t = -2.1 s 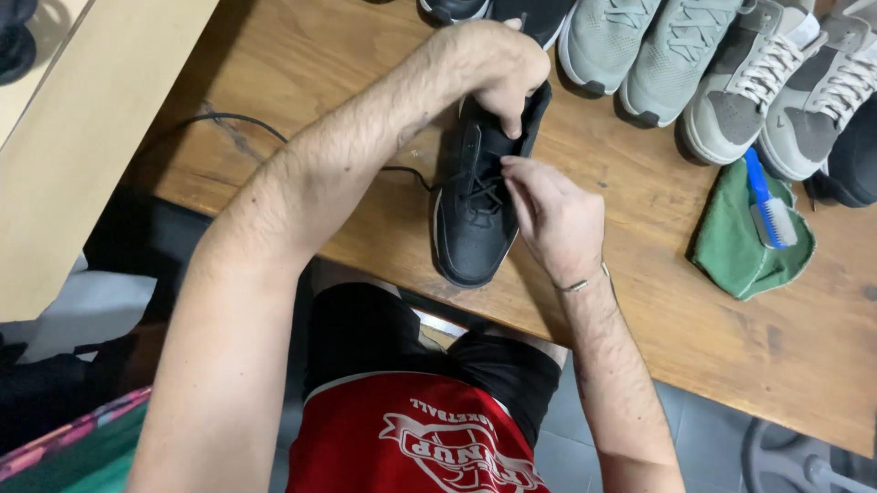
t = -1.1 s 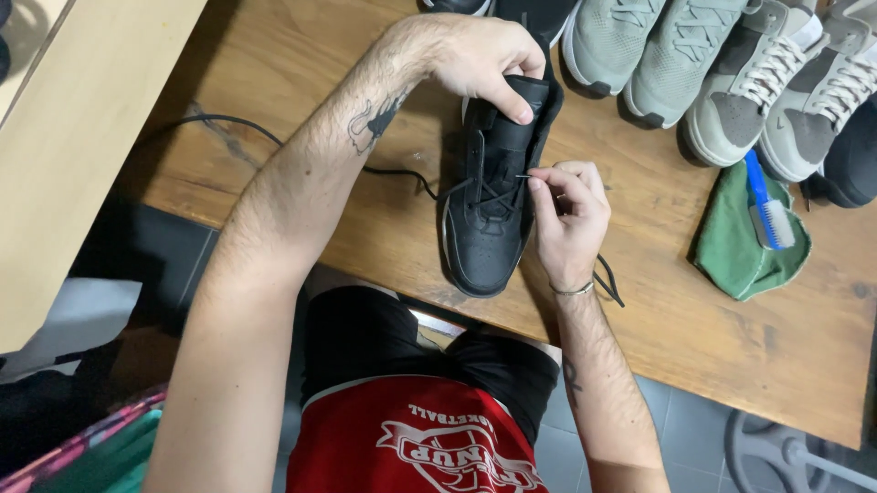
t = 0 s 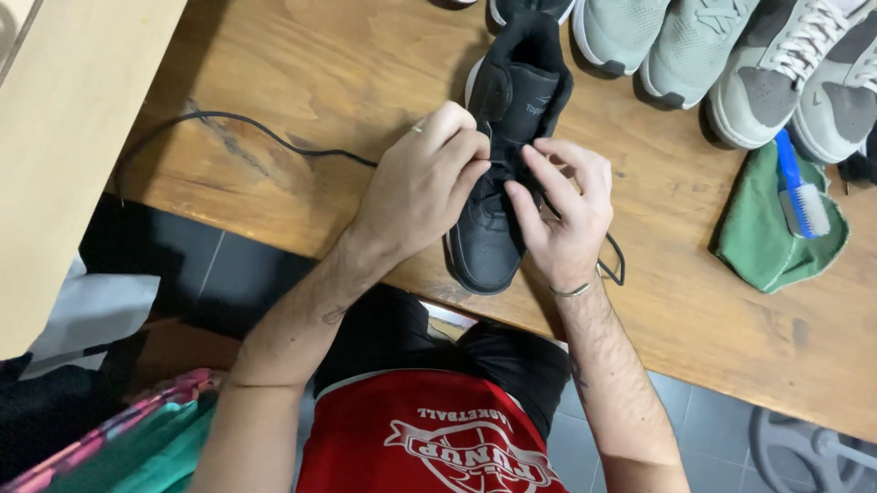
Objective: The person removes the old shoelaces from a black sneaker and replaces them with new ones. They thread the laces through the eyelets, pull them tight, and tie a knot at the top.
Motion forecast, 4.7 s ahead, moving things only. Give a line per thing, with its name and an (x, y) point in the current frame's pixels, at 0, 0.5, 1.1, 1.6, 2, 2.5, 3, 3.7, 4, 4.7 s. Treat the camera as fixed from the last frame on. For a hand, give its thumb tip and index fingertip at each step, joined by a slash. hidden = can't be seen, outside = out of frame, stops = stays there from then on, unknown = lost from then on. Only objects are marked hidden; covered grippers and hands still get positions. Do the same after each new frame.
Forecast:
black high-top sneaker: (504, 153) (497, 153) (499, 146) (494, 145) (495, 148) (504, 156) (504, 156) (528, 159) stops
black shoelace: (493, 189) (484, 193) (487, 200) (489, 204) (483, 192) (494, 181) (495, 185) (508, 177) (506, 190) (490, 171)
left hand: (488, 154)/(483, 159) (496, 160)/(492, 156) (488, 150)/(474, 131) (490, 155)/(480, 131) (475, 148)/(478, 131) (431, 118)/(438, 119) (422, 118)/(424, 123) (267, 27)/(264, 33) (473, 139)/(455, 125) (299, 51)/(310, 107)
right hand: (509, 176)/(526, 142) (501, 163)/(503, 158) (497, 148)/(493, 146) (497, 149)/(493, 143) (494, 150)/(490, 136) (546, 195)/(553, 193) (708, 452)/(663, 419) (567, 162)/(560, 149) (562, 165)/(551, 151) (567, 163)/(556, 138)

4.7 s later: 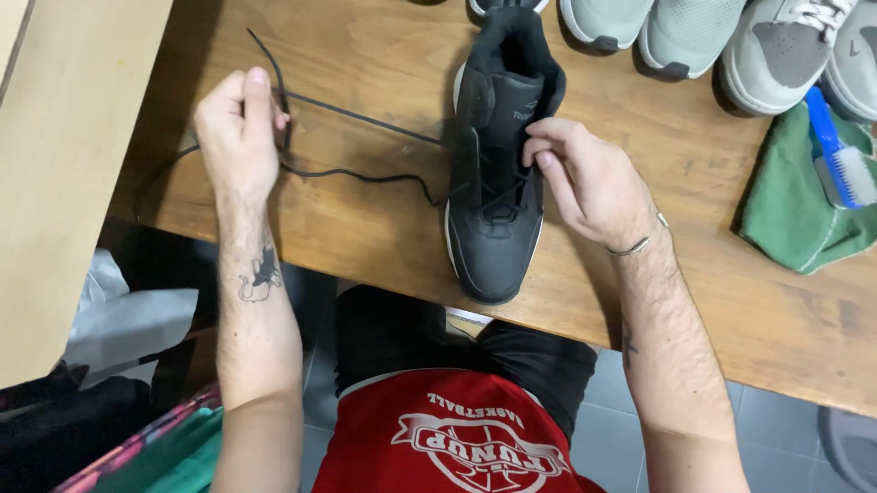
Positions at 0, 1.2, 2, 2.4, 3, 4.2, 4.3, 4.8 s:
black high-top sneaker: (502, 157) (530, 157) (520, 175) (534, 186) (563, 202) (576, 203) (577, 201) (572, 207)
black shoelace: (473, 171) (502, 194) (519, 184) (529, 184) (606, 215) stops
left hand: (265, 75)/(285, 127) (509, 276)/(493, 282) (549, 103)/(508, 64) (574, 161)/(512, 162) (562, 198)/(536, 197) (568, 195)/(551, 202) (569, 197)/(552, 204) (554, 212)/(538, 234)
right hand: (545, 158)/(532, 133) (569, 143)/(562, 117) outside outside (622, 232)/(607, 219) (596, 225)/(595, 228) (603, 224)/(598, 228) (598, 226)/(603, 224)

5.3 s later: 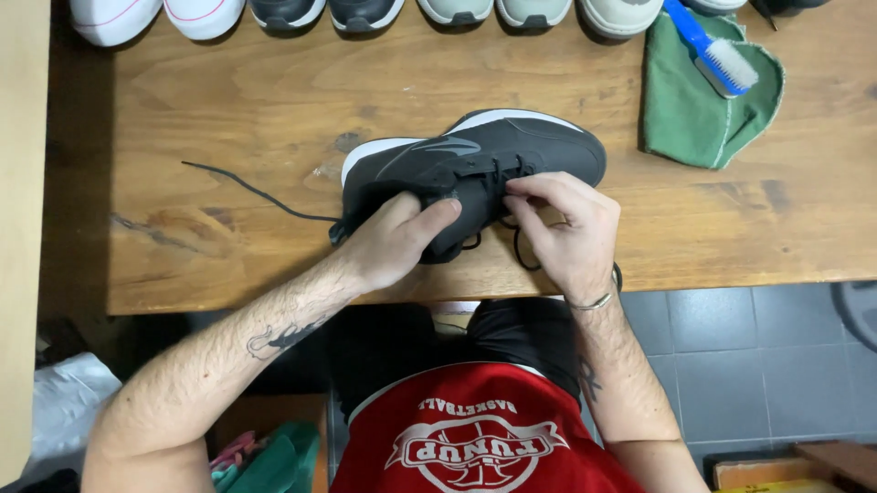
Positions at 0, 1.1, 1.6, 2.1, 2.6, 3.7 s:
black high-top sneaker: (473, 175) (472, 161) (469, 157) (468, 157) (460, 159) (454, 156)
black shoelace: (504, 178) (497, 176) (490, 174) stops
left hand: (468, 195)/(457, 233) (453, 178)/(384, 171) (466, 152)/(472, 163) (460, 190)/(459, 179) (470, 186)/(467, 188) (465, 183)/(450, 202)
right hand: (510, 192)/(504, 181) (500, 180)/(501, 167) (494, 180)/(494, 156) (496, 173)/(495, 153) (495, 182)/(496, 159) (494, 173)/(497, 167)

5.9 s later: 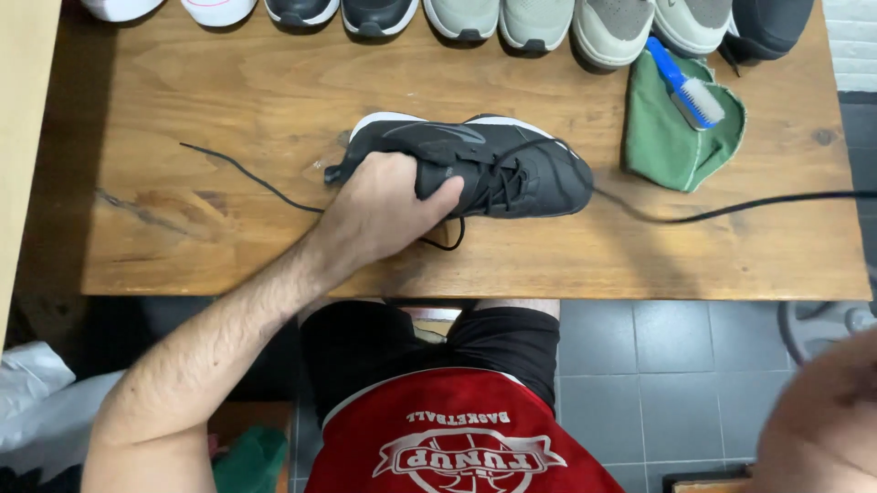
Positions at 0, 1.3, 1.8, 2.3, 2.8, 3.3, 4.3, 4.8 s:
black high-top sneaker: (466, 171) (463, 141) (454, 140) (442, 138) (434, 141) (453, 154) (419, 136) (436, 131)
black shoelace: (510, 178) (479, 193) (467, 203) (471, 190) (474, 185) (483, 173) (455, 170) (428, 146)
left hand: (472, 170)/(431, 190) (463, 98)/(461, 111) (463, 112)/(462, 123) (459, 133)/(444, 132) (475, 98)/(473, 104) (489, 133)/(423, 100) (350, 88)/(386, 65) (414, 125)/(383, 133)
right hand: (797, 164)/(805, 166) (483, 127)/(486, 132) (480, 128)/(481, 126) (473, 128)/(490, 123) (470, 126)/(490, 123) (484, 72)/(483, 98) (816, 226)/(800, 223) (479, 134)/(482, 122)

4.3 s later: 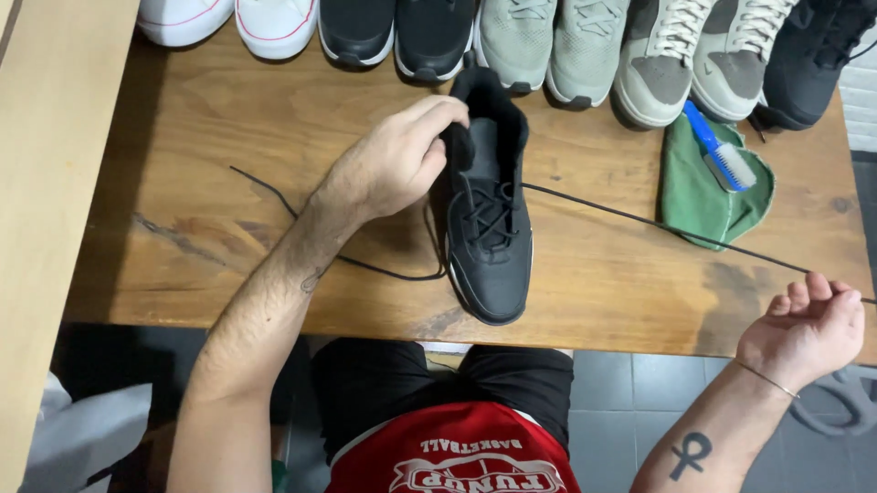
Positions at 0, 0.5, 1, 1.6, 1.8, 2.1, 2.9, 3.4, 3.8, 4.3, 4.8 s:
black shoelace: (489, 212) (495, 203) (496, 197) (506, 204) (506, 204) (506, 204) (506, 204) (503, 215) (499, 214) (489, 212) (458, 201)
left hand: (428, 144)/(466, 126) (479, 180)/(446, 184) (454, 177)/(436, 198) (519, 105)/(519, 102) (513, 120)/(516, 124) (521, 132)/(523, 125) (518, 150)/(529, 108) (491, 104)/(496, 94) (492, 128)/(483, 109) (495, 146)/(479, 125) (464, 129)/(462, 115)
right hand: (850, 294)/(832, 290) (535, 189)/(537, 177) (580, 179)/(587, 211) (574, 171)/(589, 124) (557, 159)/(563, 117) (552, 145)/(559, 120) (560, 174)/(563, 152) (812, 365)/(813, 394) unknown

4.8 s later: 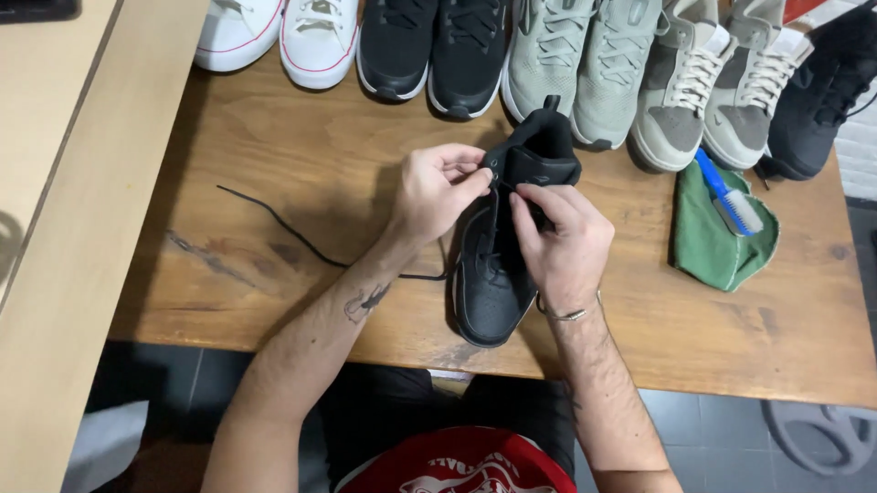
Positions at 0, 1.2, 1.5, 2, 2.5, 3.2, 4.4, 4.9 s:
black high-top sneaker: (507, 230) (491, 233) (498, 229) (507, 228) (522, 228) (537, 229) (530, 233) hidden
black shoelace: (491, 244) (472, 245) (484, 246) (504, 238) (498, 230) (534, 238) (507, 236) (494, 241)
left hand: (491, 171)/(490, 158) (497, 173)/(488, 155) (491, 173)/(496, 156) (474, 158)/(486, 143) (261, 105)/(273, 86) (498, 170)/(466, 198) (379, 278)/(381, 306) (168, 386)/(192, 383)
right hand: (515, 191)/(513, 185) (507, 177)/(505, 177) (513, 176)/(510, 177) (545, 177)/(545, 163) (585, 188)/(571, 176) (600, 199)/(583, 189) (564, 212)/(594, 168) unknown

